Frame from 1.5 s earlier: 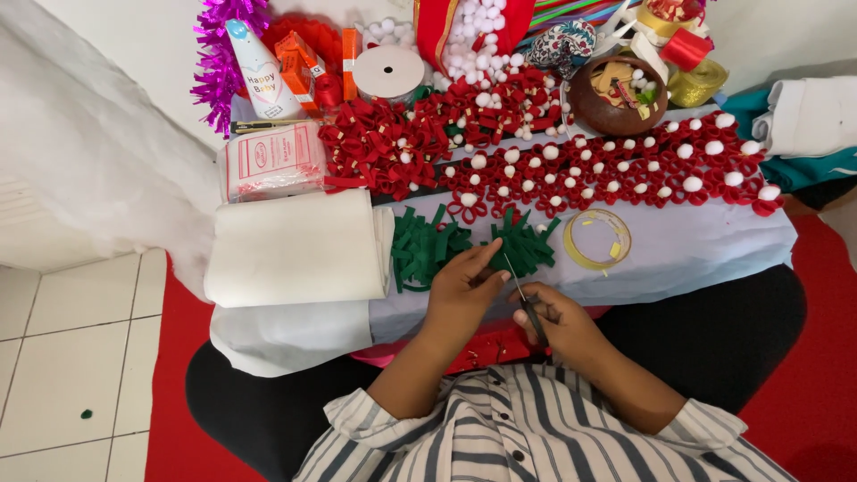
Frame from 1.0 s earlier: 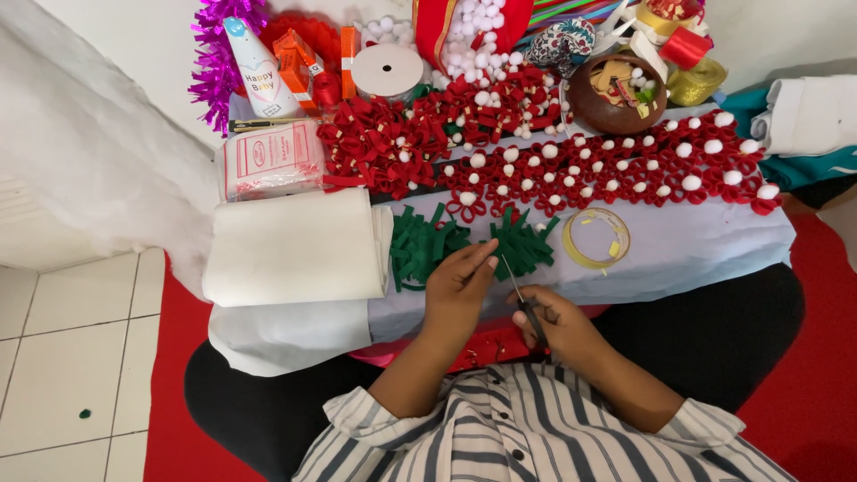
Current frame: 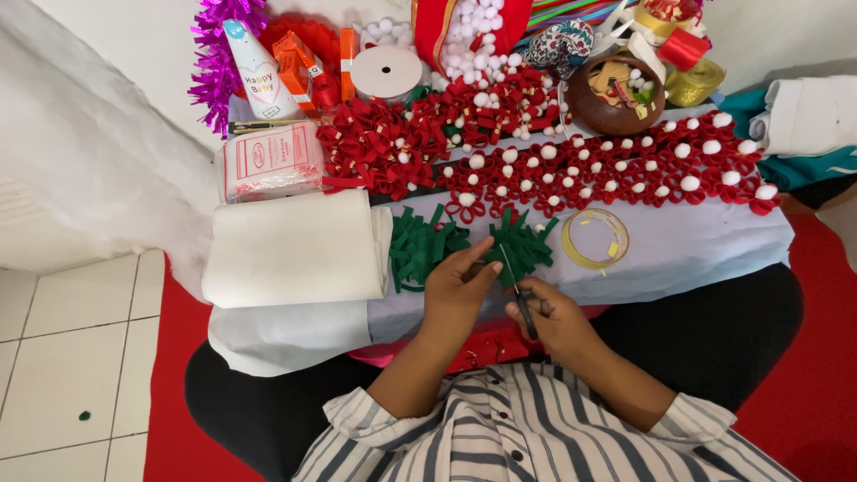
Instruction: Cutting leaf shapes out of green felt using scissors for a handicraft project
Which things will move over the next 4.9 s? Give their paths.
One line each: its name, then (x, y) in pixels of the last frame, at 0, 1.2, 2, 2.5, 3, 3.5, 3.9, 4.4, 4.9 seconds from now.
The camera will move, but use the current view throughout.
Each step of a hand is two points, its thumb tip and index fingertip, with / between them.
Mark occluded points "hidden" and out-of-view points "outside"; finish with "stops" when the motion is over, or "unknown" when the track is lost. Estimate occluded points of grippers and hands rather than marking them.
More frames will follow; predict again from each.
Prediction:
black-handled scissors: (520, 293) (521, 304) (525, 301) (523, 295) (521, 305) (516, 300) (528, 290) (541, 290) (549, 293)
green felt strip: (497, 256) (497, 257) (503, 260) (498, 258) (493, 254) (490, 253) (489, 254) (477, 248) hidden
left hand: (495, 266)/(491, 241) (497, 265)/(495, 242) (502, 271)/(502, 242) (503, 269)/(493, 234) (494, 264)/(489, 234) (491, 260)/(485, 233) (489, 262)/(484, 234) (469, 254)/(470, 227) (425, 243)/(432, 214)
right hand: (508, 307)/(507, 292) (513, 318)/(507, 303) (514, 312)/(509, 298) (514, 307)/(510, 295) (515, 317)/(508, 300) (508, 313)/(505, 297) (518, 302)/(513, 286) (533, 303)/(525, 287) (541, 313)/(535, 290)

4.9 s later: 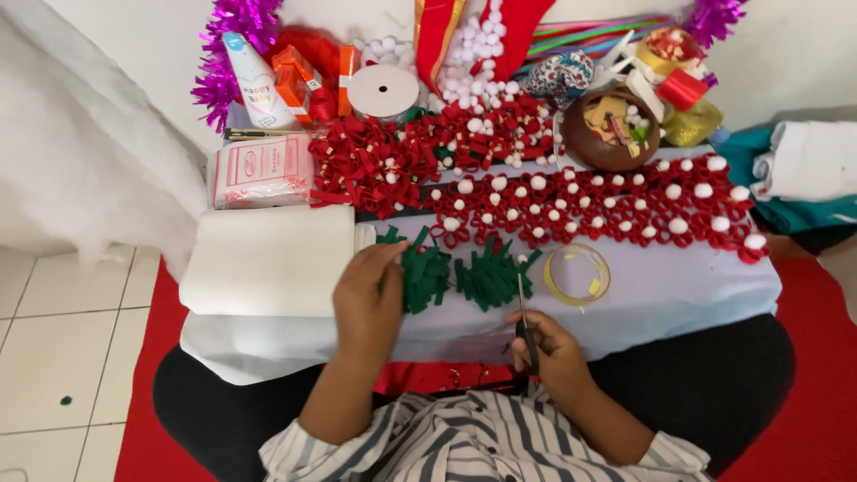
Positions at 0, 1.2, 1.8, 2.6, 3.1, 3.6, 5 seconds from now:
black-handled scissors: (525, 324) (506, 336) (544, 318) (525, 315) (486, 345) (490, 344) (492, 339)
green felt strip: hidden (471, 300) (482, 326) (492, 340) (454, 291) (461, 293) (463, 290)
left hand: (396, 271)/(405, 243) (473, 297)/(478, 293) (475, 330)/(486, 301) (487, 324)/(489, 319) (445, 293)/(441, 263) (464, 308)/(458, 262) (464, 311)/(456, 261)
right hand: (515, 344)/(512, 320) (495, 355)/(490, 327) (515, 337)/(530, 308) (499, 331)/(513, 313) (469, 367)/(477, 341) (472, 364)/(480, 343) (475, 356)/(483, 339)

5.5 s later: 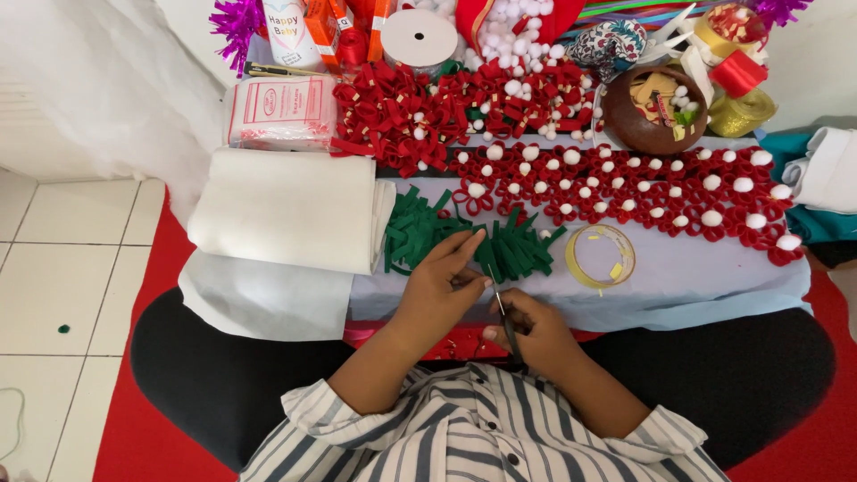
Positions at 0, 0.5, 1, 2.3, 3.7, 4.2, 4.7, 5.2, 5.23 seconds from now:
green felt strip: (486, 260) (485, 258) (495, 270) (496, 271) (501, 275) (500, 274) (496, 277) (481, 256) (481, 256)
left hand: (484, 283)/(484, 231) (484, 281)/(482, 230) (497, 291)/(496, 239) (494, 278)/(493, 242) (501, 292)/(500, 242) (496, 289)/(478, 222) (492, 274)/(482, 228) (475, 261)/(466, 233) (478, 262)/(468, 233)
right hand: (485, 330)/(493, 313) (487, 325)/(493, 313) (489, 327)/(496, 309) (489, 324)/(498, 305) (492, 311)/(503, 307) (494, 315)/(503, 305) (489, 321)/(496, 304) (484, 334)/(496, 312) (484, 334)/(495, 312)

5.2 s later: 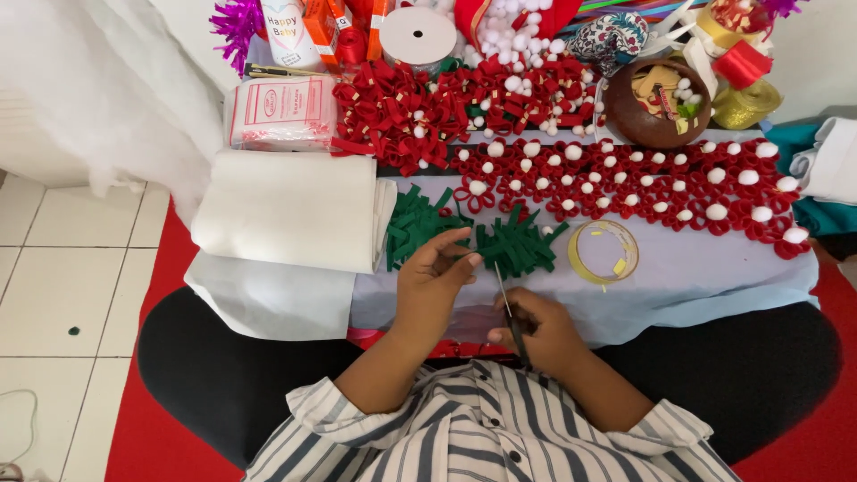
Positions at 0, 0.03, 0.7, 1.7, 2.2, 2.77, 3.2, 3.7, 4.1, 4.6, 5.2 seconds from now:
black-handled scissors: (509, 312) (508, 312) (514, 299) (514, 303) (515, 301) (518, 323) (537, 317) (536, 304) (529, 300) (519, 301) (516, 302)
green felt strip: (482, 254) (482, 255) (490, 262) (490, 261) (492, 261) (502, 275) (499, 270) (499, 266) stops
left hand: (477, 259)/(467, 232) (479, 260)/(468, 231) (478, 262)/(478, 230) (475, 262)/(473, 231) (478, 263)/(474, 232) (489, 283)/(489, 234) (485, 276)/(475, 236) (483, 269)/(467, 222) (476, 265)/(462, 217) (480, 268)/(468, 224) (481, 267)/(468, 226)
right hand: (487, 332)/(498, 310) (487, 332)/(498, 310) (494, 314)/(499, 297) (494, 320)/(499, 303) (491, 317)/(500, 297) (537, 344)/(504, 340) (568, 318)/(522, 327) (574, 300)/(515, 302) (555, 302)/(507, 292) (509, 324)/(496, 296) (496, 322)/(499, 298)

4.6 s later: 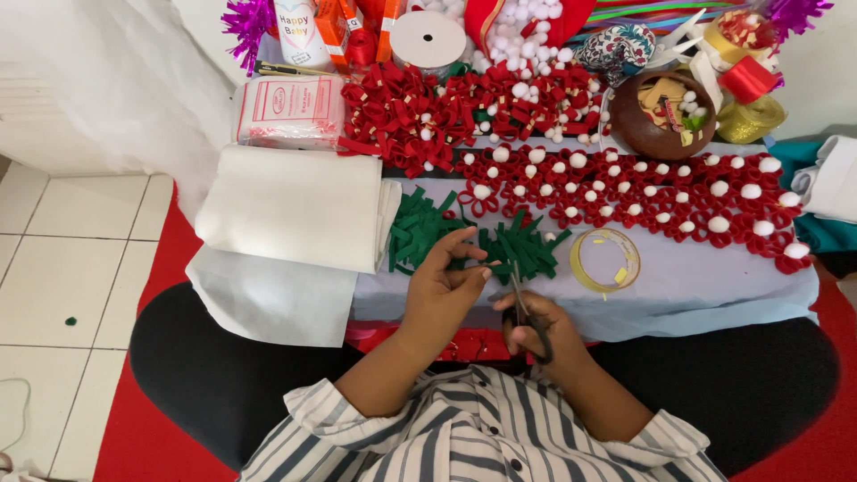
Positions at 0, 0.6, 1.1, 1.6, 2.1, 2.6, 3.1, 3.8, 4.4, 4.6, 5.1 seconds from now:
black-handled scissors: (521, 308) (518, 309) (554, 297) (559, 304) (581, 297) (585, 295) (566, 307) (561, 302) (544, 301) (541, 302) (515, 317)
green felt strip: (499, 270) (498, 270) (496, 273) (519, 305) (512, 243) hidden hidden hidden hidden hidden hidden
small green felt piece: hidden hidden hidden hidden (539, 290) (538, 289) (521, 306) (517, 309) (511, 304) (507, 305) hidden
narrow green felt strip: hidden hidden hidden hidden hidden hidden hidden hidden (496, 236) (483, 236) (484, 259)
left hand: (484, 274)/(473, 229) (484, 273)/(473, 231) (491, 275)/(481, 234) (522, 307)/(521, 284) (506, 246)/(506, 215) (508, 249)/(513, 207) (500, 235)/(504, 217) (488, 220)/(503, 198) (496, 235)/(502, 204) (479, 225)/(489, 216) (477, 257)/(499, 227)
right hand: (511, 331)/(498, 303) (498, 328)/(501, 304) (529, 300)/(534, 287) (523, 309)/(541, 296) (542, 292)/(565, 287) (542, 293)/(564, 288) (521, 312)/(544, 298) (522, 311)/(537, 299) (512, 309)/(524, 298) (510, 312)/(522, 299) (494, 328)/(500, 311)

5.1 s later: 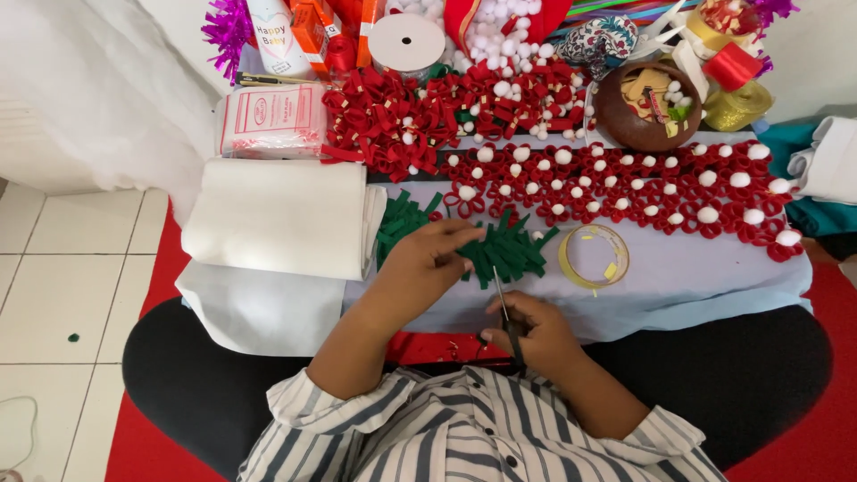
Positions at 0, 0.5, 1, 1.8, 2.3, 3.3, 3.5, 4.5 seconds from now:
black-handled scissors: (506, 319) (504, 326) (500, 330) (486, 349) (484, 342) (492, 363) (493, 364) (481, 346)
narrow green felt strip: (470, 264) (459, 292) (454, 299) (457, 332) (492, 267) hidden hidden hidden
left hand: (463, 261)/(484, 231) (446, 296)/(485, 278) (443, 305)/(481, 285) (452, 327)/(489, 301) (493, 269)/(503, 245) (497, 311)/(500, 252) (498, 313)/(498, 255) (483, 256)/(465, 255)
right hand: (485, 330)/(491, 313) (487, 344)/(489, 323) (484, 348)/(484, 331) (474, 377)/(477, 351) (473, 362)/(476, 340) (483, 359)/(494, 359) (484, 360)/(490, 354) (474, 368)/(476, 349)

